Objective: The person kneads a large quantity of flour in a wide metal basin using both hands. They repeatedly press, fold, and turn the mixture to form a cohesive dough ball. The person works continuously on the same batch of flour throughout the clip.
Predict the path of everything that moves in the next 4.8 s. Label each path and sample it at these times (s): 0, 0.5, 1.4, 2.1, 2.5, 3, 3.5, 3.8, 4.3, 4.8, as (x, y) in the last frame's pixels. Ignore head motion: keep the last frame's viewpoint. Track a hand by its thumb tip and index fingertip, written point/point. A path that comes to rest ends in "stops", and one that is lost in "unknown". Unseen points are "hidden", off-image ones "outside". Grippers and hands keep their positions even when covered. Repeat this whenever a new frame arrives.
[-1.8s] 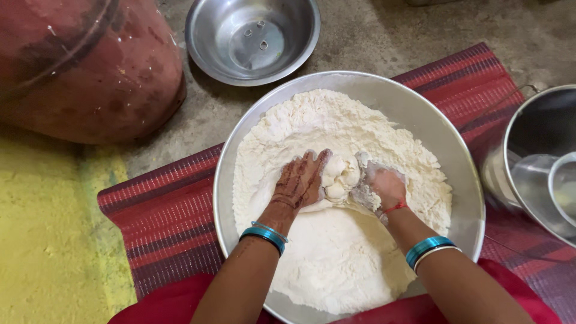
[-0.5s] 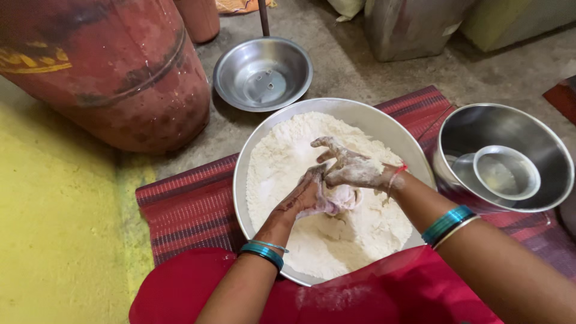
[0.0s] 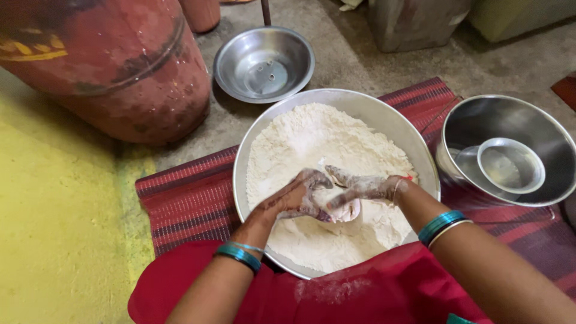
white dough ball: (335, 202) (316, 202) (320, 173) (335, 199) (330, 182) (329, 165) (329, 182) (331, 190) (332, 163) (329, 161)
left hand: (322, 210)/(318, 184) (311, 218)/(316, 174) (308, 156)/(306, 140) (338, 222)/(324, 174) (331, 188)/(318, 151) (327, 154)/(317, 131) (323, 197)/(318, 163) (321, 196)/(323, 165) (322, 161)/(318, 138) (320, 152)/(319, 134)
right hand: (331, 206)/(323, 172) (314, 216)/(320, 182) (321, 158)/(327, 152) (351, 199)/(337, 177) (342, 186)/(340, 166) (333, 156)/(340, 142) (331, 203)/(341, 165) (347, 208)/(345, 176) (344, 167)/(346, 157) (331, 162)/(343, 148)

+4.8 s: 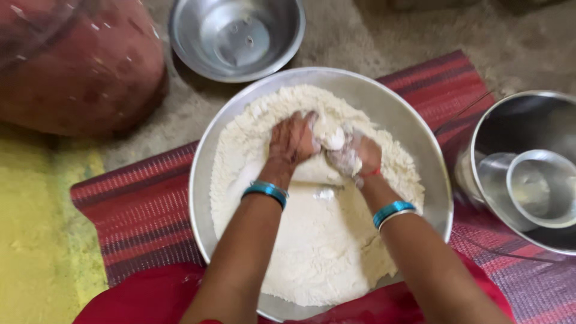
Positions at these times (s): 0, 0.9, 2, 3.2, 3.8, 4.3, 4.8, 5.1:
white dough ball: (324, 151) (315, 181) (322, 163) (331, 172) (328, 158) (327, 153) (329, 194) (319, 188)
left hand: (313, 141)/(312, 117) (313, 196)/(310, 141) (320, 177)/(313, 134) (321, 183)/(324, 145) (319, 150)/(320, 120) (314, 163)/(316, 131) (326, 219)/(333, 193) (311, 205)/(313, 164)
right hand: (326, 153)/(341, 134) (326, 203)/(325, 160) (335, 161)/(336, 141) (345, 170)/(351, 160) (333, 155)/(339, 134) (326, 167)/(335, 133) (343, 204)/(341, 161) (336, 190)/(328, 169)

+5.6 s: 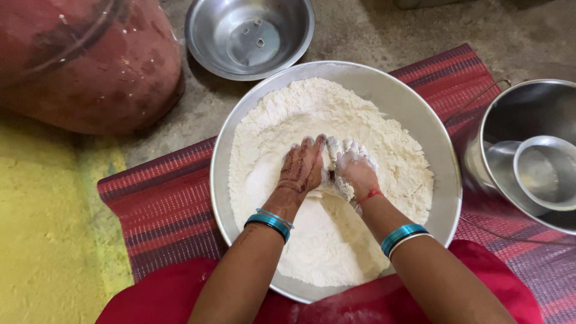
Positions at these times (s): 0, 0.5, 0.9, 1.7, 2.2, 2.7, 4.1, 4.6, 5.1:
white dough ball: (326, 169) (326, 164) (329, 156) (328, 193) (330, 180) (331, 166) (332, 178) (334, 161) (334, 168)
left hand: (318, 159)/(321, 136) (323, 148)/(314, 129) (336, 166)/(315, 132) (316, 203)/(321, 175) (317, 180)/(325, 156) (322, 144)/(324, 124) (311, 179)/(327, 149) (318, 163)/(320, 139) (318, 171)/(323, 147)
right hand: (334, 171)/(333, 142) (342, 153)/(341, 137) (335, 166)/(336, 134) (335, 196)/(337, 186) (339, 175)/(339, 159) (344, 155)/(342, 147) (350, 187)/(346, 150) (344, 168)/(350, 134) (343, 182)/(341, 148)

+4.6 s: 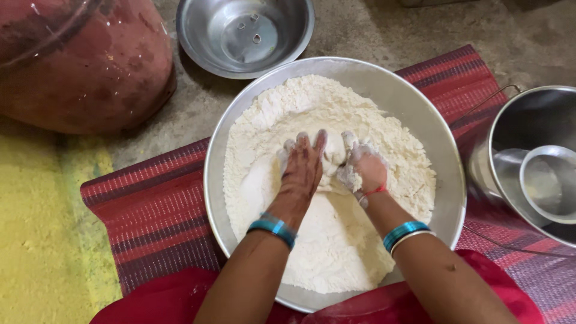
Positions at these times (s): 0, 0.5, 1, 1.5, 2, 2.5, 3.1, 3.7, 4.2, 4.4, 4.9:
white dough ball: (332, 160) (332, 167) (324, 190) (328, 179) (321, 166) (339, 195) (329, 187) (324, 168) (344, 199) (332, 195) (326, 173)
left hand: (316, 161)/(318, 138) (316, 170)/(321, 146) (312, 227)/(320, 192) (316, 186)/(319, 155) (323, 163)/(311, 134) (326, 220)/(328, 175) (321, 191)/(322, 158) (314, 159)/(318, 134) (325, 218)/(338, 187) (316, 221)/(320, 176) (317, 192)/(308, 151)
right hand: (342, 167)/(349, 132) (341, 181)/(339, 147) (346, 200)/(337, 167) (346, 180)/(333, 157) (340, 150)/(342, 147) (337, 213)/(341, 170) (348, 192)/(338, 174) (343, 167)/(336, 142) (357, 213)/(350, 166) (362, 202)/(354, 181) (351, 166)/(349, 160)

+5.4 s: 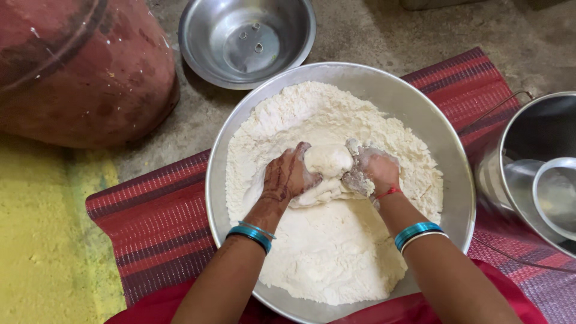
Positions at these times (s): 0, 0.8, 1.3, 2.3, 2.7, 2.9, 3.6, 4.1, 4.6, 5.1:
white dough ball: (326, 171) (316, 170) (337, 186) (341, 215) (346, 219) (348, 221) (346, 226) (343, 217) (336, 211) (332, 208)
left hand: (320, 176)/(307, 145) (321, 190)/(286, 174) (341, 200)/(331, 196) (324, 174)/(331, 164) (331, 182)/(339, 173) (335, 185)/(343, 175) (345, 215)/(325, 170) (348, 215)/(336, 173) (340, 204)/(322, 165) (332, 191)/(317, 159)
right hand: (361, 156)/(367, 160) (338, 147)/(338, 142) (326, 155)/(325, 150) (344, 174)/(335, 147) (359, 200)/(343, 170) (366, 201)/(346, 174) (370, 217)/(347, 179) (353, 233)/(334, 182) (341, 219)/(331, 169) (336, 200)/(332, 161)

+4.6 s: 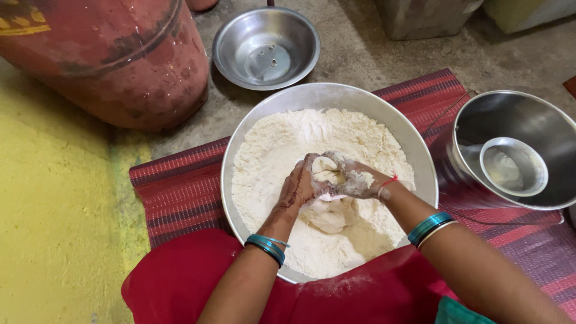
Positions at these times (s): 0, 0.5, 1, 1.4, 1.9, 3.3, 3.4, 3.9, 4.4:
white dough ball: (327, 191) (323, 191) (325, 194) (323, 193) (322, 190) (327, 203) (326, 203) (320, 192) (321, 184)
left hand: (330, 186)/(316, 156) (324, 178)/(312, 152) (321, 169)/(315, 149) (319, 163)/(312, 145) (320, 161)/(308, 142) (321, 204)/(317, 179) (319, 202)/(317, 179) (314, 197)/(315, 163) (310, 167)/(316, 145)
right hand: (330, 194)/(323, 156) (327, 183)/(324, 152) (325, 174)/(327, 152) (323, 169)/(329, 150) (324, 166)/(328, 150) (335, 223)/(328, 179) (331, 223)/(324, 188) (321, 195)/(326, 162) (321, 174)/(326, 150)

